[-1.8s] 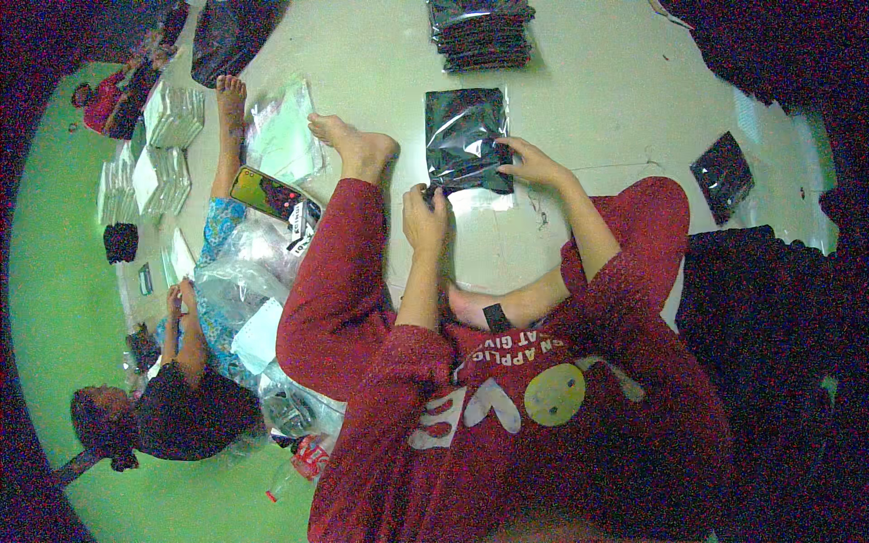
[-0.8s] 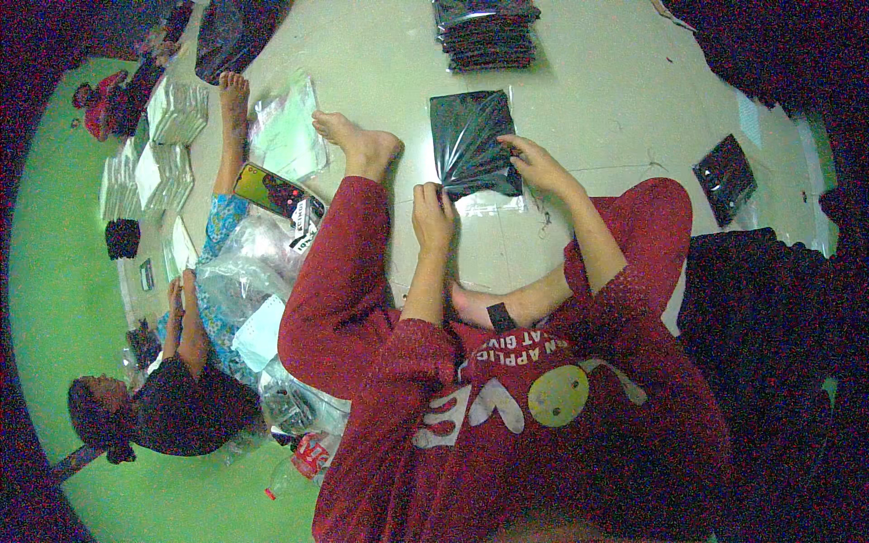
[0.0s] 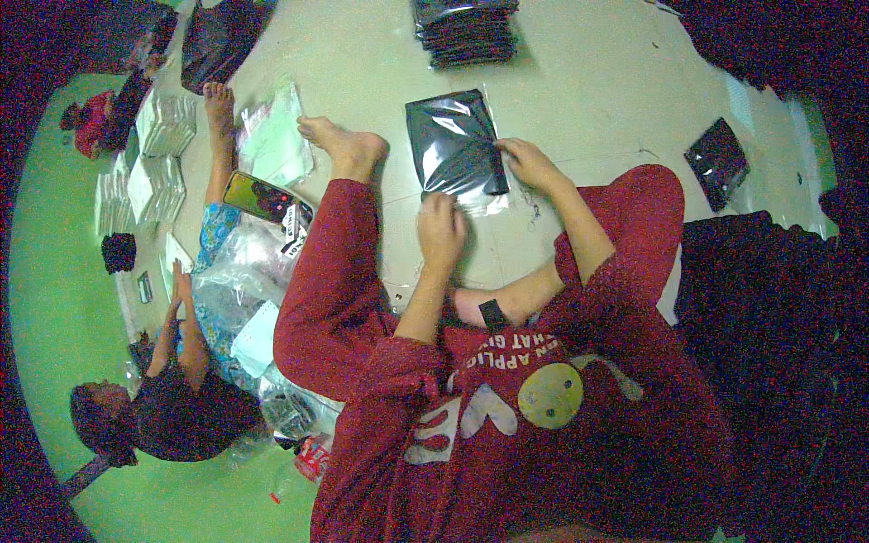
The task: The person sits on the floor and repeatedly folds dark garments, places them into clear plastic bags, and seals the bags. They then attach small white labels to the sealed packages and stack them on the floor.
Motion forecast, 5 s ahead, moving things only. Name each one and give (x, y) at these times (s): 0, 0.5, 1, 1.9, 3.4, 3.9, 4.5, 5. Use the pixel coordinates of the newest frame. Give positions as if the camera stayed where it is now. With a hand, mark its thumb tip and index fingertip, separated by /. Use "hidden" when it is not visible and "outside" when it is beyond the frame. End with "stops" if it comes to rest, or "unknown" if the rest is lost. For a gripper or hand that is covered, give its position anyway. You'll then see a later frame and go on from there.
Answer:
black garment in clear plastic bag: (456, 148) (452, 147) (452, 146) (458, 150) (438, 223) (417, 214) (446, 139) (444, 144)
left hand: (459, 214)/(455, 203) (509, 213)/(508, 204) (491, 210)/(489, 204) (358, 223)/(356, 208) (307, 255)/(313, 248) (313, 212)/(314, 207) (414, 181)/(413, 183) (430, 204)/(423, 189)
right hand: (511, 160)/(496, 142) (481, 163)/(472, 137) (483, 169)/(475, 137) (552, 127)/(544, 101) (581, 207)/(539, 126) (529, 160)/(518, 146) (501, 154)/(503, 156) (503, 166)/(505, 168)

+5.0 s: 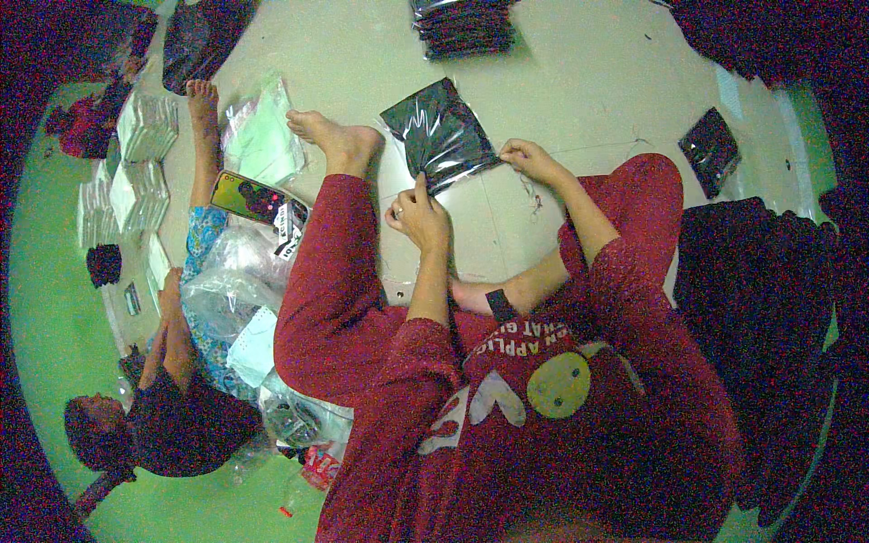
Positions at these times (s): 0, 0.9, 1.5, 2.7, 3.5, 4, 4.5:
black garment in clear plastic bag: (439, 136) (434, 138) (451, 133) (465, 180) stops
left hand: (428, 198)/(420, 182) (502, 175)/(494, 145) (428, 172)/(435, 149) (500, 177)/(469, 145) (243, 336)/(237, 334) (261, 336)/(259, 333) (264, 373)/(263, 369)
right hand: (501, 157)/(502, 159) (515, 153)/(512, 151) (585, 150)/(576, 133) (579, 158)/(572, 139) (584, 157)/(575, 140) (579, 154)/(577, 151) (582, 151)/(574, 144)

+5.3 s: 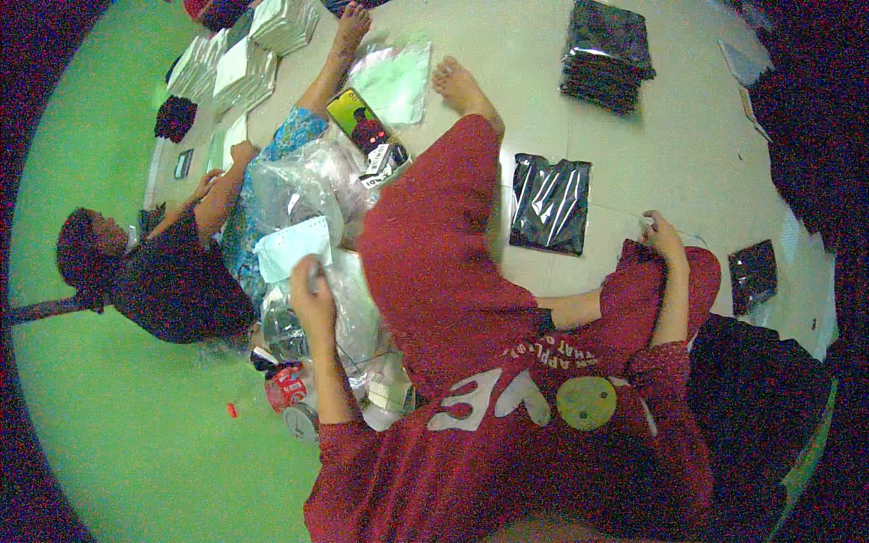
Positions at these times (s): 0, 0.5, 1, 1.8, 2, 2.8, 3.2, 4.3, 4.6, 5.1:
light blue sheet of size stickers: (315, 276) (577, 221) (581, 217) (576, 162) (600, 183) (608, 192) (607, 195) (623, 266) (617, 258) (616, 254)
left hand: (316, 274)/(308, 259) (570, 212)/(569, 178) (580, 207)/(573, 174) (558, 174)/(554, 167) (580, 197)/(575, 187) (577, 206)/(574, 190) (568, 200)/(568, 194) (521, 165)/(517, 160) (510, 172)/(515, 162) (563, 190)/(549, 160)
right hand: (648, 226)/(646, 211) (652, 223)/(648, 199) (598, 219)/(594, 174) (633, 204)/(638, 166) (612, 207)/(612, 177) (611, 198)/(611, 179) (606, 200)/(607, 183) (627, 270)/(633, 253) (620, 267)/(620, 261) (618, 263)/(615, 263)

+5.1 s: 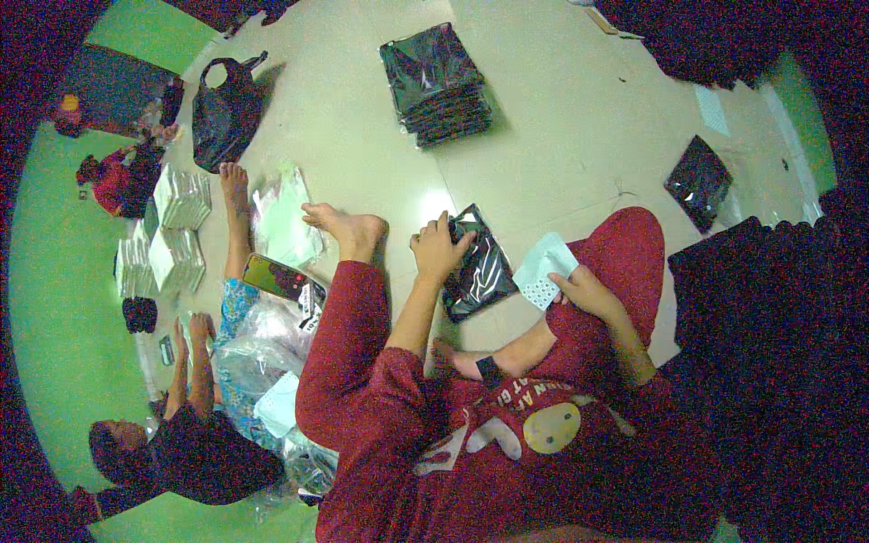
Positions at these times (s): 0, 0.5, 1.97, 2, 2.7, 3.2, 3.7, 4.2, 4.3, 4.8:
black garment in clear plastic bag: (475, 263) (439, 239) (430, 62) stops
left hand: (470, 238)/(445, 217) (418, 222)/(402, 205) (362, 71)/(368, 91) (358, 74)/(369, 92) (380, 123)/(409, 125) (353, 259)/(348, 253) (346, 302)/(328, 296) (331, 324)/(322, 325) stops
right hand: (550, 277)/(550, 276) (544, 280)/(547, 285) (540, 293)/(541, 278) (541, 293)/(540, 277) (542, 295)/(545, 287) (545, 286)/(550, 283) (553, 275)/(564, 280) stops

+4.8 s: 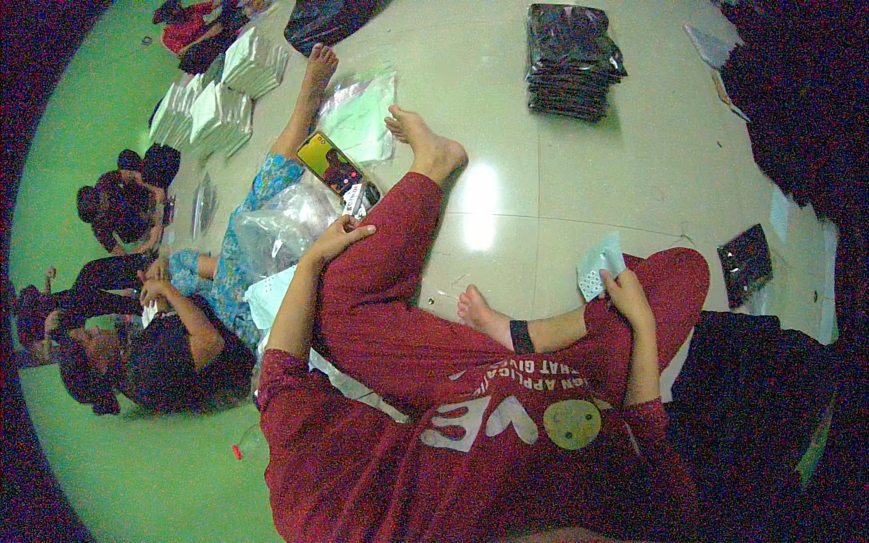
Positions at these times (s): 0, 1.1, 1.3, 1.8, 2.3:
light blue sheet of size stickers: (599, 266) (599, 264) (598, 265) (595, 265) (543, 279)
left hand: (373, 230)/(359, 234) (350, 237)/(359, 232) (349, 241)/(358, 237) (348, 221)/(347, 210) (531, 273)/(536, 262)
right hand: (602, 274)/(606, 282) (600, 273)/(605, 274) (599, 273)/(603, 274) (594, 272)/(600, 266) (551, 293)/(548, 284)

